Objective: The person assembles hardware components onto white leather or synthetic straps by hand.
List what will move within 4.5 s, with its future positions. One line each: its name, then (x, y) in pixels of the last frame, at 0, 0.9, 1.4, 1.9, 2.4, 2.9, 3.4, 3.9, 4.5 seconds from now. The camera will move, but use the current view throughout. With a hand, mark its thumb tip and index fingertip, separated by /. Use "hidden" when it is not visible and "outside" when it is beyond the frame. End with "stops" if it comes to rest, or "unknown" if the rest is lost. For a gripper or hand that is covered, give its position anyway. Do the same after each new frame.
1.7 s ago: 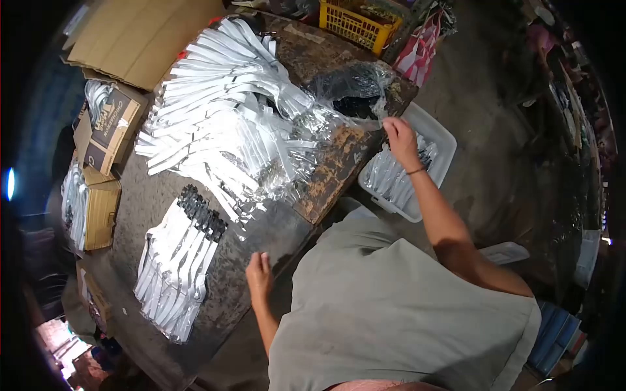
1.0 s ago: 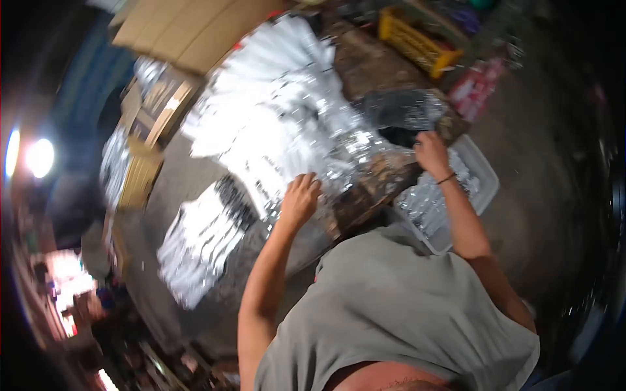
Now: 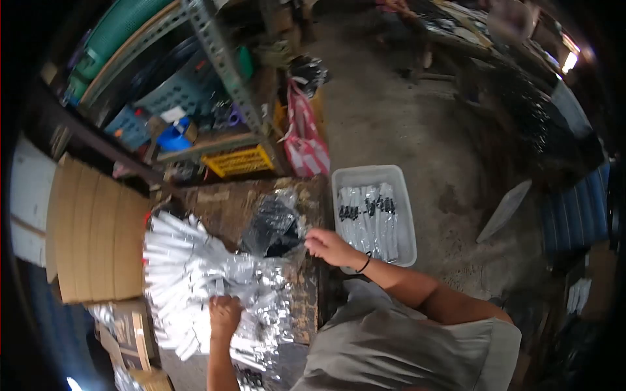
white strap in clear plastic wrap: (227, 293) outside outside outside outside outside outside outside outside
small black clip tab: hidden (267, 322) (238, 389) hidden hidden hidden hidden hidden hidden
left hand: (242, 309)/(237, 305) outside outside outside outside outside outside outside outside
right hand: (308, 243)/(307, 243) (270, 323)/(260, 320) outside/(232, 388) outside outside outside outside outside outside

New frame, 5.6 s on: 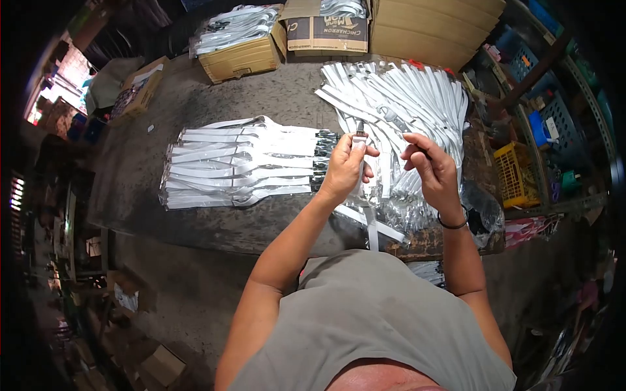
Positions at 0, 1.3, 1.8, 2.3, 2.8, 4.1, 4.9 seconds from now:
white strap in clear plastic wrap: (368, 205) (328, 250) (275, 285) (286, 319) (337, 313) (324, 341) (327, 335)
small black clip tab: (419, 149) hidden hidden hidden (294, 297) (287, 320) (288, 315)
left hand: (361, 144)/(367, 140) (329, 202)/(342, 203) (237, 231)/(258, 231) (246, 295)/(266, 291) (298, 333)/(310, 323) (295, 336)/(298, 330) (298, 325)/(289, 323)
right hand: (412, 155)/(405, 139) (355, 168)/(344, 159) (151, 373)/(121, 378) (203, 260)/(203, 249) (288, 285)/(292, 295) (287, 326)/(292, 319) (285, 318)/(292, 312)

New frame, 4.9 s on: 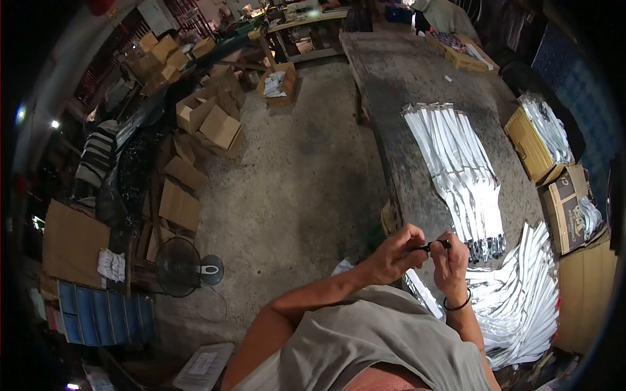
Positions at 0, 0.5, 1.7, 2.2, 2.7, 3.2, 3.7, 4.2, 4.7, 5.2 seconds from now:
white strap in clear plastic wrap: (417, 284) (419, 281) (436, 265) (460, 280) (428, 290) (391, 351) outside (369, 384) (375, 370) (378, 359)
small black clip tab: (435, 245) (437, 239) (445, 235) (506, 274) (469, 322) (420, 378) outside outside outside (415, 387)
left hand: (424, 256)/(422, 248) (424, 254)/(423, 248) (440, 240)/(437, 241) (489, 263)/(491, 259) (460, 304)/(469, 305) (420, 356)/(429, 356) outside outside (402, 390)/(399, 387) (414, 377)/(410, 380)
right hand: (434, 243)/(436, 248) (432, 239)/(436, 244) (445, 240)/(451, 240) (505, 271)/(497, 283) (470, 321)/(459, 323) (420, 381)/(414, 378) outside outside outside (422, 390)/outside

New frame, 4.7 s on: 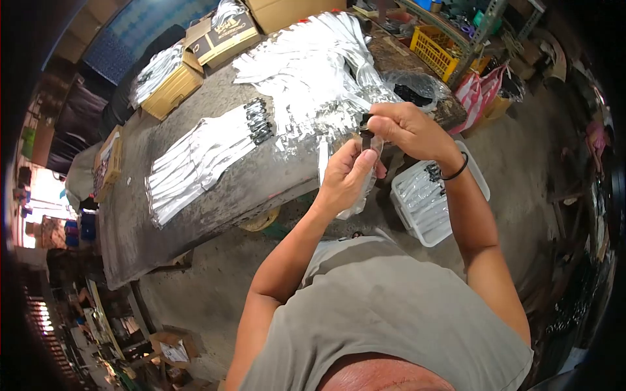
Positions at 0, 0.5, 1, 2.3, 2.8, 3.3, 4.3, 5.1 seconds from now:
white strap in clear plastic wrap: (360, 195) (350, 198) (354, 157) (225, 116) (241, 151) (214, 194) (207, 189) (203, 188)
small black clip tab: (366, 129) (354, 142) (333, 131) (145, 66) (312, 7) (274, 150) (265, 143) (265, 143)
left hand: (372, 153)/(375, 157) (352, 148)/(360, 149) (356, 188)/(363, 158) (231, 229)/(248, 216) (190, 229)/(198, 224) (165, 222)/(159, 212) (181, 213)/(164, 210) (183, 213)/(162, 208)
right hand: (369, 124)/(383, 130) (354, 132)/(361, 126) (339, 119)/(339, 119) (163, 89)/(176, 60) outside (275, 143)/(276, 147) (227, 167)/(222, 159) (227, 172)/(224, 162)

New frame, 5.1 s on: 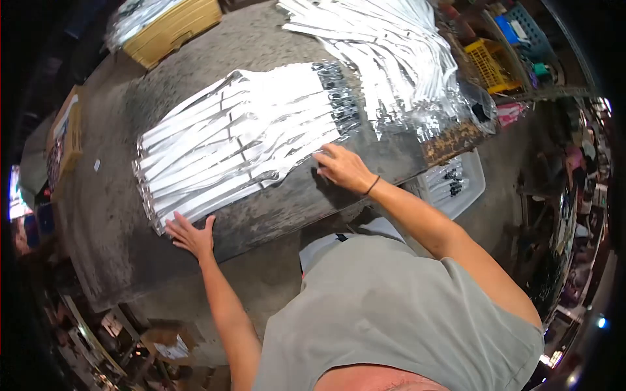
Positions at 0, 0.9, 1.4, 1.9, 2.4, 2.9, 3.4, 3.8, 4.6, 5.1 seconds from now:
white strap in clear plastic wrap: hidden hidden hidden hidden (454, 58) (478, 14) (450, 78) (457, 85) (450, 84) (456, 91)
small black clip tab: hidden hidden (495, 117) (511, 114) (521, 130) (520, 117) (463, 93) (470, 99) (462, 101) (488, 79)
left hand: (212, 217)/(175, 213) (420, 157)/(417, 142) (452, 108)/(455, 97) (460, 97)/(460, 93) (453, 71)/(456, 69) (477, 11)/outside (449, 107)/(453, 78) (465, 69)/(456, 62) (456, 83)/(456, 82) (460, 96)/(459, 100)
right hand: (326, 171)/(322, 156) (494, 121)/(492, 117) (494, 117)/(494, 116) (512, 114)/(509, 113) (522, 132)/(521, 128) (518, 116)/(514, 112) (453, 94)/(450, 94) (459, 101)/(455, 96) (451, 102)/(451, 104) (481, 80)/(476, 76)

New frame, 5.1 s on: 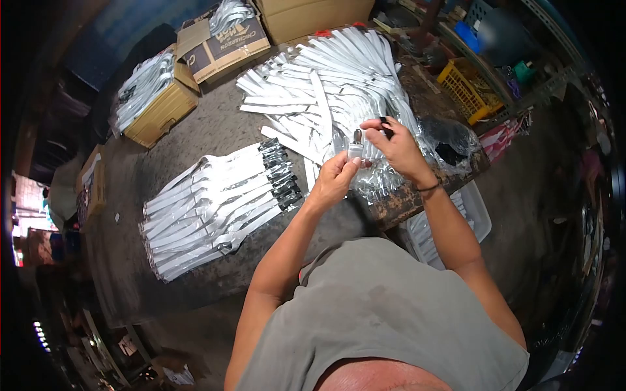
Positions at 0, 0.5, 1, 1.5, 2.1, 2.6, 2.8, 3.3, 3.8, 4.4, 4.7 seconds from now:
white strap in clear plastic wrap: (355, 154) (352, 150) (322, 168) (345, 209) (367, 154) (390, 167) (392, 165) (394, 177) (399, 196) (392, 190) (393, 187)
small black clip tab: (385, 127) (374, 121) hidden hidden (383, 140) (400, 156) (412, 154) (405, 170) (399, 183) (416, 186) (420, 184)
left hand: (357, 160)/(365, 162) (364, 155)/(357, 125) (315, 160)/(320, 161) (312, 165)/(312, 159) (372, 144)/(372, 139) (394, 161)/(392, 153) (396, 158)/(394, 153) (399, 172)/(397, 178) (407, 199)/(404, 196) (400, 189)/(398, 188) (402, 189)/(402, 188)
right hand: (369, 134)/(368, 129) (354, 134)/(353, 136) (181, 233)/(173, 224) (210, 382)/outside (396, 147)/(399, 146) (411, 170)/(413, 168) (420, 167)/(425, 161) (412, 178)/(417, 176) (413, 173)/(398, 188) (415, 178)/(419, 186) (413, 178)/(413, 186)

